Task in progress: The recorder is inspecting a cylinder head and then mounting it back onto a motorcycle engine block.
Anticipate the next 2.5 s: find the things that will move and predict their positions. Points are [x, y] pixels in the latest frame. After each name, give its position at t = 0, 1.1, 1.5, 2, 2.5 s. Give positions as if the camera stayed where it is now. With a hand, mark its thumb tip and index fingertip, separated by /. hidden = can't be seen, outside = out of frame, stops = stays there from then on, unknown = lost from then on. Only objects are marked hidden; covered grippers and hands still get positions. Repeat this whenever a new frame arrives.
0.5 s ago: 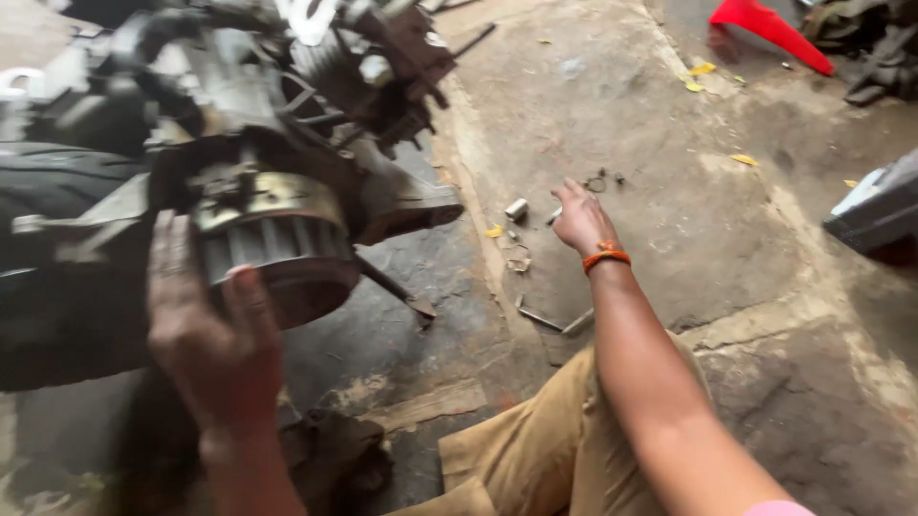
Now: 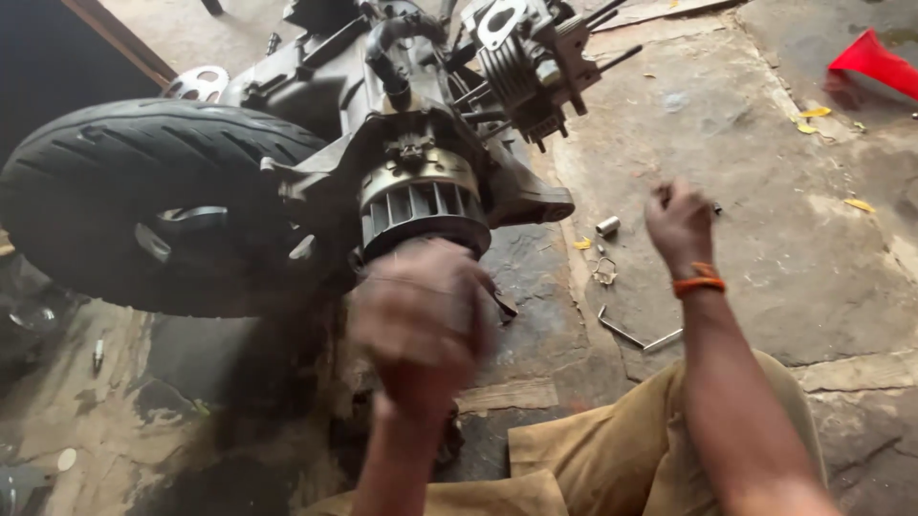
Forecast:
left hand: [484, 268]/[459, 257] [495, 267]/[517, 253] [497, 273]/[515, 268] stops
right hand: [655, 195]/[655, 194] [508, 229]/[500, 241] [502, 232]/[500, 249] stops

